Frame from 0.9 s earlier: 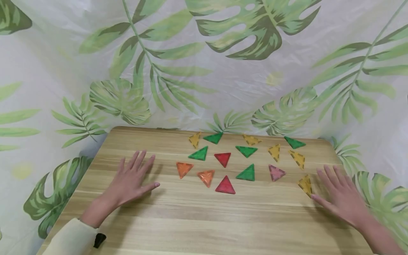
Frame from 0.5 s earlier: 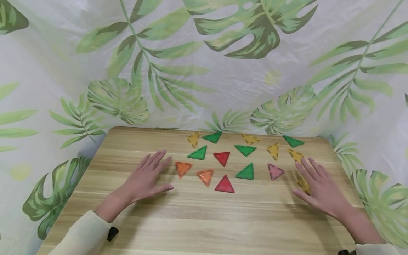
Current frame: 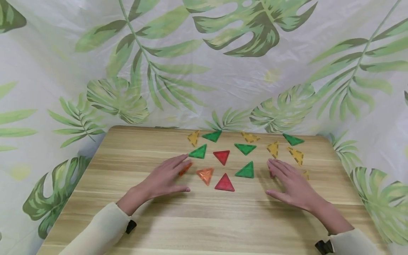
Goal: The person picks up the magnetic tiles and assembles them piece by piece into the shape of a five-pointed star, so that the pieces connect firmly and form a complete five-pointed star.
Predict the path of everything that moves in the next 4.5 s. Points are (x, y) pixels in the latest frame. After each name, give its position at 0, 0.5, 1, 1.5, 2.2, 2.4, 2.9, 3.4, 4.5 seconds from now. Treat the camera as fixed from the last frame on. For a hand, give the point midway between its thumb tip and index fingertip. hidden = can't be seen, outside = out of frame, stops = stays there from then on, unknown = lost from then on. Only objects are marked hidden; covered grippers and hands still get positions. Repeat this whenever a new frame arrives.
orange triangular magnetic tile: (206, 175) (206, 175) (206, 176) (206, 176) (202, 188) (200, 194) (199, 196) stops
red triangular magnetic tile: (224, 184) (224, 184) (225, 183) (224, 184) (224, 191) (223, 198) (221, 202) (216, 200) (211, 199)
left hand: (184, 174) (197, 177) (203, 175) (204, 176) (199, 187) (198, 193) (196, 195) stops
right hand: (259, 176) (233, 182) (219, 182) (217, 181) (216, 188) (216, 194) (213, 197) (208, 196) (216, 167)

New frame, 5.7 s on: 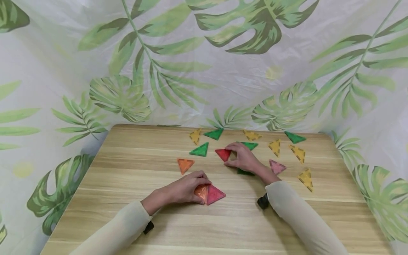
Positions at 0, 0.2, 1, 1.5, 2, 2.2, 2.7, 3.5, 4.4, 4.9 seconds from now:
orange triangular magnetic tile: (202, 193) (202, 192) (203, 188) (204, 184) stops
red triangular magnetic tile: (214, 194) (214, 194) (215, 189) (214, 185) (216, 184) (216, 185) (217, 185) (216, 180) stops
red triangular magnetic tile: (223, 154) (223, 154) (228, 172) (230, 188) (228, 193) (228, 194) (226, 192) (225, 186) stops
left hand: (201, 193) (201, 193) (202, 188) (202, 184) stops
right hand: (217, 156) (217, 156) (223, 173) (225, 190) (224, 195) (223, 195) (223, 193) (222, 188) (268, 169) (268, 169)

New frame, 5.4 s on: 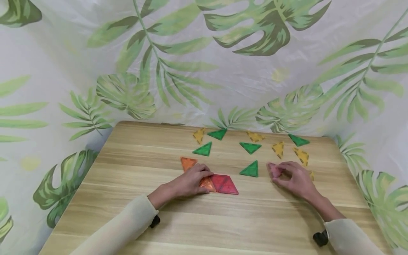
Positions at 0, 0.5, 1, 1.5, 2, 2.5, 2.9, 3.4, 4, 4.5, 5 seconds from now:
pink triangular magnetic tile: (274, 171) (254, 186) (231, 201) (228, 201) stops
orange triangular magnetic tile: (187, 163) (187, 163) (187, 163) (187, 163) (187, 163) (187, 163) (188, 164) (188, 166) (195, 184) (201, 195) (205, 199)
left hand: (204, 182) (205, 181) (205, 181) (205, 181) (203, 179) (186, 167) (183, 165) (183, 167) (191, 186) (196, 197) (200, 199)
right hand: (266, 173) (247, 190) (226, 203) (222, 205) (221, 196) (220, 190) stops

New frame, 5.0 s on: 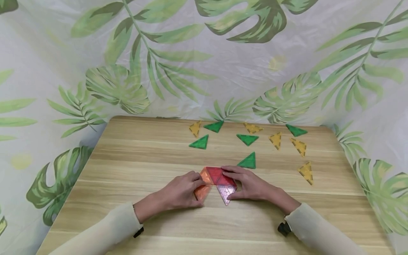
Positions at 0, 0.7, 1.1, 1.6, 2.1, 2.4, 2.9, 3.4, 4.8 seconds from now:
orange triangular magnetic tile: (206, 177) (205, 179) (194, 178) (165, 176) (143, 176) (132, 175) (122, 176) stops
red triangular magnetic tile: (214, 174) (215, 174) (205, 172) (175, 171) (152, 170) (141, 170) (131, 170) stops
red triangular magnetic tile: (223, 180) (223, 181) (213, 180) (183, 177) (159, 176) (148, 175) (139, 176) (142, 172) (142, 172)
pink triangular magnetic tile: (225, 193) (224, 194) (215, 192) (185, 189) (160, 189) (149, 188) (138, 189) (133, 185) (133, 185)
orange triangular magnetic tile: (202, 193) (203, 191) (193, 190) (162, 190) (138, 189) (126, 189) (114, 190) stops
left hand: (197, 194) (199, 186) (189, 184) (158, 180) (136, 180) (125, 181) (115, 181) (132, 169) (189, 155)
right hand: (217, 184) (219, 189) (208, 187) (179, 183) (156, 182) (146, 181) (137, 181) (161, 169) (290, 171)

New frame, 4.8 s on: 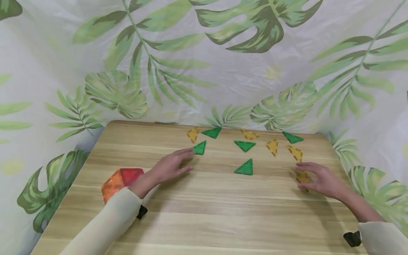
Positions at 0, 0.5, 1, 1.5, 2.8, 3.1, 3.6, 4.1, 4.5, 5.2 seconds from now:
green triangular magnetic tile: (200, 148) (200, 147) (201, 149) (195, 165) (192, 174) (192, 173) (193, 175) (194, 178) stops
yellow triangular magnetic tile: (303, 179) (303, 179) (303, 181) (299, 184) (289, 189) (288, 188) (285, 188) (276, 190) (255, 191) (225, 183)
left hand: (187, 160) (195, 159) (195, 160) (190, 169) (186, 171) (186, 171) (187, 173) stops
right hand: (286, 177) (295, 180) (294, 183) (293, 184) (285, 189) (283, 190) (279, 192) (269, 194) (250, 194) (218, 186)

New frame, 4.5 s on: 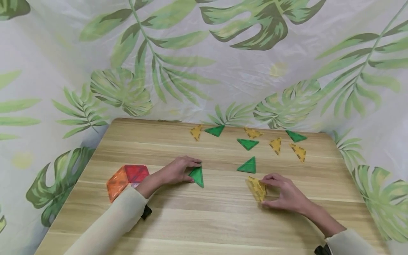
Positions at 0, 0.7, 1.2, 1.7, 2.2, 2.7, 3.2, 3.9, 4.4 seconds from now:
green triangular magnetic tile: (198, 176) (198, 176) (198, 176) (202, 176) (200, 176) (190, 173) (178, 165) (176, 162) (176, 162)
yellow triangular magnetic tile: (258, 189) (228, 181) (217, 176) (213, 175) (210, 176) (200, 173) (186, 164) stops
left hand: (191, 173) (191, 173) (193, 172) (195, 173) (196, 175) (188, 173) (175, 164) (182, 144) (184, 139)
right hand: (253, 192) (221, 183) (209, 180) (204, 179) (205, 178) (196, 174) (185, 166) (208, 159) (255, 156)

